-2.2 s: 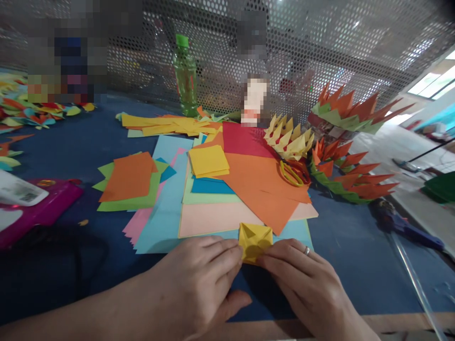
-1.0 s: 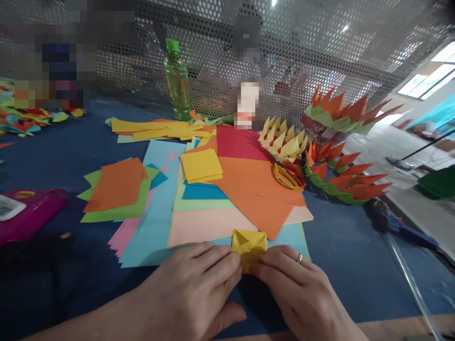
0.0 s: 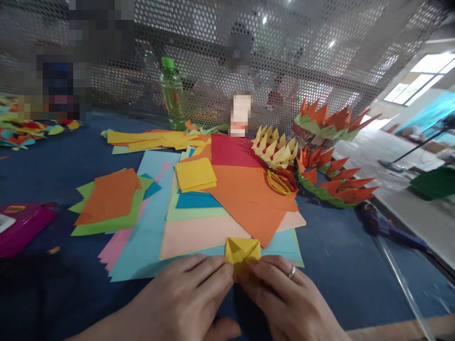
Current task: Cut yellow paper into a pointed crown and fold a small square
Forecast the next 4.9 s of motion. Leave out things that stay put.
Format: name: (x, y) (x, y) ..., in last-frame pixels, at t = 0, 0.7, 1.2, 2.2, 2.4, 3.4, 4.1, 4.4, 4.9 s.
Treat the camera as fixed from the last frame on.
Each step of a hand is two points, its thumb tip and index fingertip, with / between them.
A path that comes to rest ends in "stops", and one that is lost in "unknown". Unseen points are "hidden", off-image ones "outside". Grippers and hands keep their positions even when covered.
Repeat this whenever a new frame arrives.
folded yellow paper: (242, 255) (242, 257) (242, 257) (243, 256) (243, 258) (244, 263) (244, 270) (244, 269) (245, 264)
left hand: (242, 314)/(238, 282) (238, 312)/(238, 284) (239, 316)/(242, 286) (245, 322)/(244, 285) (242, 320)/(240, 286) (238, 322)/(240, 282) (236, 330)/(239, 295) (235, 334)/(243, 297) (235, 330)/(250, 297)
right hand: (257, 288)/(240, 282) (256, 280)/(245, 287) (262, 281)/(249, 293) (263, 285)/(251, 293) (264, 284)/(248, 290) (262, 272)/(258, 280) (264, 278)/(249, 285) (266, 284)/(250, 287) (267, 297)/(250, 292)

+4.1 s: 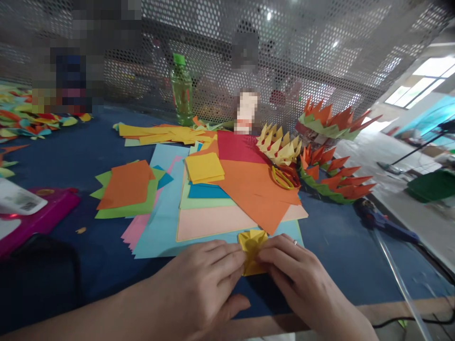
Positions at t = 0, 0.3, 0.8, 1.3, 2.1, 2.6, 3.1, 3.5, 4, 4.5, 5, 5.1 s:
folded yellow paper: (253, 252) (254, 251) (255, 247) (255, 247) (256, 246) (256, 249) (257, 250) (249, 265) (248, 254) stops
left hand: (250, 298)/(250, 272) (249, 300)/(253, 274) (249, 298)/(260, 273) (252, 297)/(258, 273) (254, 304)/(261, 272) (259, 301)/(259, 276) (249, 303)/(252, 274) (247, 288)/(248, 268) (247, 297)/(251, 280) (246, 309)/(255, 284) (248, 314)/(257, 285) (247, 316)/(256, 285)
right hand: (271, 260)/(258, 265) (273, 264)/(259, 266) (275, 273)/(259, 271) (272, 274)/(260, 275) (277, 270)/(264, 279) (288, 270)/(267, 271) (281, 248)/(263, 248) (267, 272)/(260, 280) (268, 267)/(255, 265) (269, 266)/(256, 268) (272, 269)/(260, 269) (272, 269)/(259, 269)

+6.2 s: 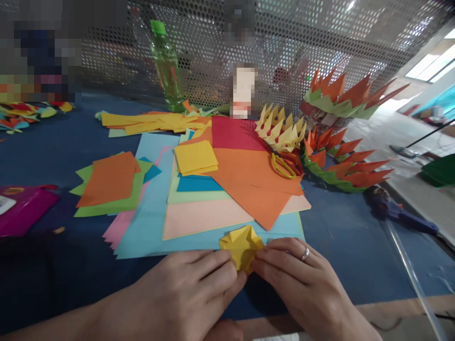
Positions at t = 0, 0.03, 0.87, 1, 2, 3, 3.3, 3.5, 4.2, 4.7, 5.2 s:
folded yellow paper: (242, 248) (242, 248) (244, 247) (243, 246) (244, 249) (242, 257) (245, 268) (246, 273) (240, 249) stops
left hand: (235, 317)/(251, 283) (236, 316)/(251, 282) (241, 305)/(250, 280) (239, 301)/(248, 280) (236, 310)/(244, 286) (225, 252)/(235, 223) (234, 267)/(237, 226) (236, 271)/(239, 225) (232, 262)/(237, 240) (221, 260)/(237, 259) (225, 260)/(238, 260)
right hand: (267, 276)/(251, 267) (268, 276)/(251, 267) (265, 277)/(249, 270) (265, 271)/(250, 269) (275, 262)/(257, 264) (264, 243)/(255, 229) (261, 242)/(254, 242) (264, 244)/(256, 242) (269, 242)/(266, 247) (266, 254)/(247, 250) (255, 259)/(243, 252)

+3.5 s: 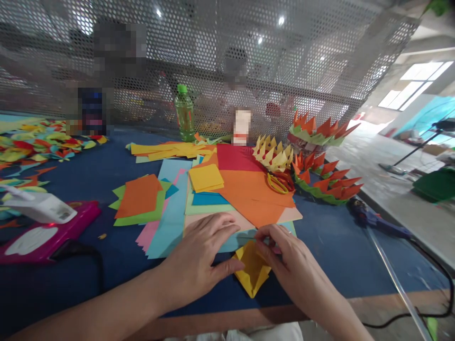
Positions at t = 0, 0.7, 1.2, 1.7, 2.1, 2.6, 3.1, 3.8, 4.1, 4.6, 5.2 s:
folded yellow paper: (252, 267) (247, 244) (245, 247) (244, 248) (241, 245) (238, 240) stops
left hand: (244, 263)/(244, 228) (241, 255)/(244, 238) (232, 253)/(244, 254) (235, 256)/(245, 257) (232, 253)/(243, 256) (227, 237)/(230, 233) (229, 237)/(232, 236) (230, 241)/(235, 247) (233, 260)/(237, 257) (234, 258)/(227, 265) (232, 249)/(222, 264)
right hand: (265, 245)/(258, 243) (267, 237)/(266, 243) (266, 252)/(252, 248) (258, 257)/(248, 252) (256, 255)/(249, 257) (250, 241)/(255, 248) (249, 242)/(256, 250) (250, 242)/(255, 246) (253, 243)/(254, 236) (258, 245)/(254, 240) (252, 239)/(245, 237)

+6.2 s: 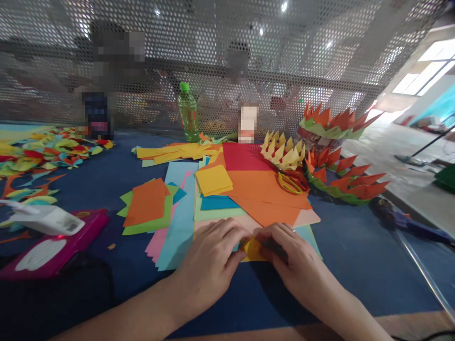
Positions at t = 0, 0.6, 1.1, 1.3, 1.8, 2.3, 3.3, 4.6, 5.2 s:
left hand: (244, 249)/(253, 241) (249, 247)/(250, 252) (245, 244)/(250, 253) (244, 244)/(252, 251) (243, 250)/(251, 259) (245, 259)/(252, 256) (259, 291)/(261, 257) (257, 280)/(261, 260) (248, 269)/(259, 262)
right hand: (272, 249)/(260, 246) (268, 248)/(257, 246) (268, 247)/(255, 249) (268, 249)/(254, 251) (275, 253)/(255, 257) (283, 262)/(254, 258) (272, 259)/(257, 254) (282, 261)/(262, 256) (282, 259)/(261, 253)

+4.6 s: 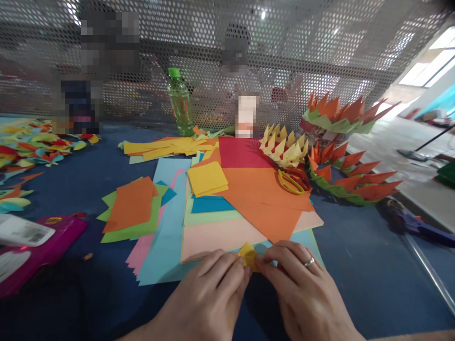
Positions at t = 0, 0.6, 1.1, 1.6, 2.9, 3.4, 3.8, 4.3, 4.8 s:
folded yellow paper: (249, 257) (248, 256) (250, 258) (252, 259) (245, 260) (248, 252) (250, 250) (243, 252) (236, 238)
left hand: (250, 302)/(256, 274) (241, 287)/(254, 275) (240, 284)/(254, 274) (243, 284)/(255, 277) (243, 262)/(244, 267) (246, 253)/(247, 256) (241, 261)/(251, 242) (251, 264)/(253, 255) (249, 251)/(245, 236)
right hand: (280, 274)/(258, 267) (280, 272)/(257, 264) (279, 270)/(260, 268) (273, 259)/(262, 250) (261, 265)/(255, 268) (269, 259)/(262, 259) (272, 256)/(267, 257) (270, 264)/(264, 260) (276, 261)/(267, 252)

